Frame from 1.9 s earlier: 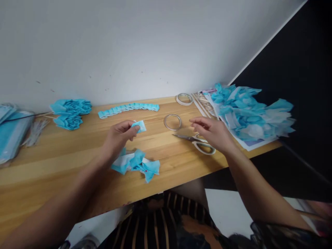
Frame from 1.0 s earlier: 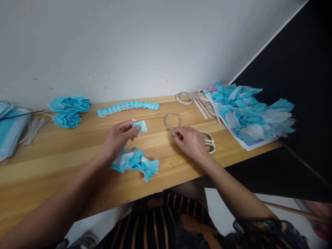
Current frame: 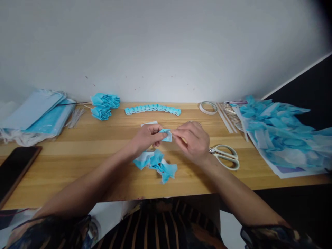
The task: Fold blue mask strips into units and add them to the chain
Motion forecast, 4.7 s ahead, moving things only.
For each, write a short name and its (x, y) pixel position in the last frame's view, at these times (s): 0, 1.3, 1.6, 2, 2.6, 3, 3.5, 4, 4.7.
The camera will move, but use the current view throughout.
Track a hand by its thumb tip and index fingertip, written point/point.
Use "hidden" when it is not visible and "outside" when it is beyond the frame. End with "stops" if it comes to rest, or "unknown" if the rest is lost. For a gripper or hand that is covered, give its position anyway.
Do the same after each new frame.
small folded blue mask piece: (167, 136) (164, 131) (165, 134) (164, 129) (166, 129) (168, 127) stops
left hand: (169, 135)/(162, 139) (166, 131)/(161, 135) (168, 135)/(162, 137) (170, 134)/(165, 136) (169, 132)/(162, 137) (167, 128)/(163, 135) (165, 133)/(162, 135) (168, 135)/(164, 135) (168, 134)/(162, 140)
right hand: (175, 133)/(170, 134) (178, 130)/(169, 124) (169, 133)/(162, 125) (168, 130)/(164, 122) (170, 131)/(166, 122) (172, 129)/(168, 120) (171, 129)/(168, 121) (170, 130)/(168, 120) (221, 147)/(216, 144)

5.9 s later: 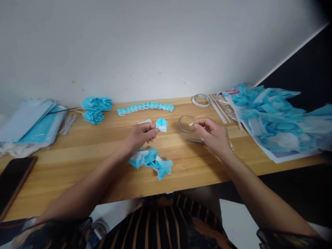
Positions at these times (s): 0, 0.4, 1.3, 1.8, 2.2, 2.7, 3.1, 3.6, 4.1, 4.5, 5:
small folded blue mask piece: (161, 124) (158, 121) (154, 126) (154, 127) (154, 129) (153, 129) (151, 128) (152, 127) (152, 127) (154, 125) (158, 124)
small white tape piece: (162, 128) (160, 125) (156, 129) hidden hidden hidden hidden hidden hidden hidden hidden
small white tape piece: (191, 124) (182, 123) (158, 121) hidden hidden hidden hidden hidden hidden (155, 125) (161, 121)
left hand: (160, 131)/(155, 136) (158, 127)/(153, 132) (151, 123)/(151, 129) (153, 123)/(151, 130) (154, 123)/(152, 130) (153, 122)/(151, 129) (152, 121)/(150, 128) (156, 122)/(153, 127) (155, 125)/(153, 128) (155, 125)/(152, 128) (154, 123)/(156, 121)
right hand: (192, 126)/(191, 127) (163, 109)/(159, 106) (163, 120)/(160, 123) (162, 124)/(157, 127) (161, 125)/(157, 128) (160, 126)/(155, 129) (159, 126)/(153, 128) (160, 126)/(155, 128) (161, 123)/(155, 127) (163, 119)/(159, 112) (160, 125)/(156, 113)

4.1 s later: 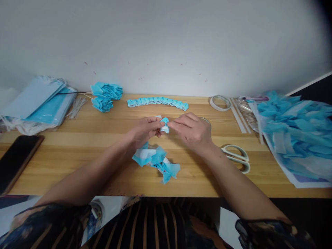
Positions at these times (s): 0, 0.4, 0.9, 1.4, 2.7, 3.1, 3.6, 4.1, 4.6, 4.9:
small folded blue mask piece: (165, 125) (166, 123) (171, 122) (171, 122) (169, 114) (171, 117) (171, 115) (168, 118) stops
small white tape piece: hidden (168, 124) (174, 120) (175, 120) (173, 114) (175, 117) hidden hidden hidden hidden
left hand: (168, 124)/(165, 126) (168, 124)/(164, 126) (168, 122)/(169, 119) (168, 126)/(164, 129) (166, 119)/(162, 122) (167, 122)/(162, 124) (161, 117)/(161, 115) (165, 124)/(165, 124) (165, 124)/(164, 125) (164, 117)/(161, 119)
right hand: (175, 123)/(167, 126) (179, 118)/(175, 110) (173, 124)/(170, 110) (177, 120)/(172, 108) (176, 119)/(172, 115) (177, 119)/(176, 125) (175, 119)/(176, 124) (170, 124)/(171, 128) stops

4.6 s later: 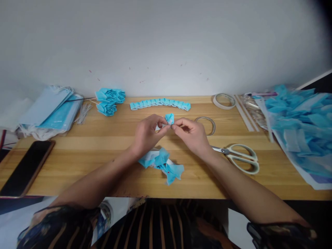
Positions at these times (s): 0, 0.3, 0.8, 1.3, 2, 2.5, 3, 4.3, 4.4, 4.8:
small folded blue mask piece: (170, 120) (171, 119) (166, 125) (167, 131) (166, 131) (168, 122) (169, 122) (174, 118) (174, 117) (171, 118)
left hand: (167, 126)/(166, 126) (166, 119)/(163, 121) (170, 123)/(165, 126) (170, 125)/(167, 127) (170, 125)/(166, 128) (167, 117)/(165, 123) (169, 126)/(164, 130) (168, 122)/(166, 119) (166, 118)/(163, 118) (166, 125)/(168, 126)
right hand: (173, 126)/(172, 130) (174, 124)/(174, 129) (171, 129)/(169, 131) (170, 131)/(173, 135) (169, 130)/(169, 131) (171, 127)/(174, 130) (172, 127)/(176, 130) (177, 123)/(179, 127) (177, 121)/(179, 126) (173, 124)/(175, 128)

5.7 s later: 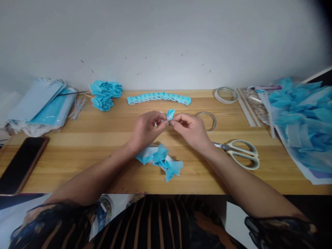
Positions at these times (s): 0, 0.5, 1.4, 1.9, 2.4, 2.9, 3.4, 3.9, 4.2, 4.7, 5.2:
left hand: (165, 122)/(165, 123) (165, 123)/(165, 123) (163, 125)/(164, 126) (164, 124)/(165, 125) (162, 111)/(161, 117) (164, 117)/(162, 121) (162, 113)/(160, 119) (165, 121)/(167, 120) (167, 121)/(166, 121) (166, 121)/(166, 122) (163, 122)/(164, 125)
right hand: (171, 122)/(172, 126) (170, 123)/(171, 127) (170, 124)/(171, 128) (170, 123)/(171, 127) (176, 117)/(176, 121) (173, 118)/(170, 122) (173, 118)/(175, 123) (171, 120)/(169, 123) (171, 122)/(168, 124) stops

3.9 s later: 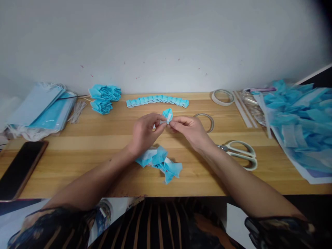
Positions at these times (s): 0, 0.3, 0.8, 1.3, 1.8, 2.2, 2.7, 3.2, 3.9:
left hand: (164, 123)/(165, 123) (165, 123)/(165, 123) (164, 123)/(164, 125) (161, 125)/(163, 128) (162, 123)/(161, 125) (164, 120)/(162, 123) (162, 123)/(162, 125) (124, 116)/(123, 118) (136, 120)/(138, 117)

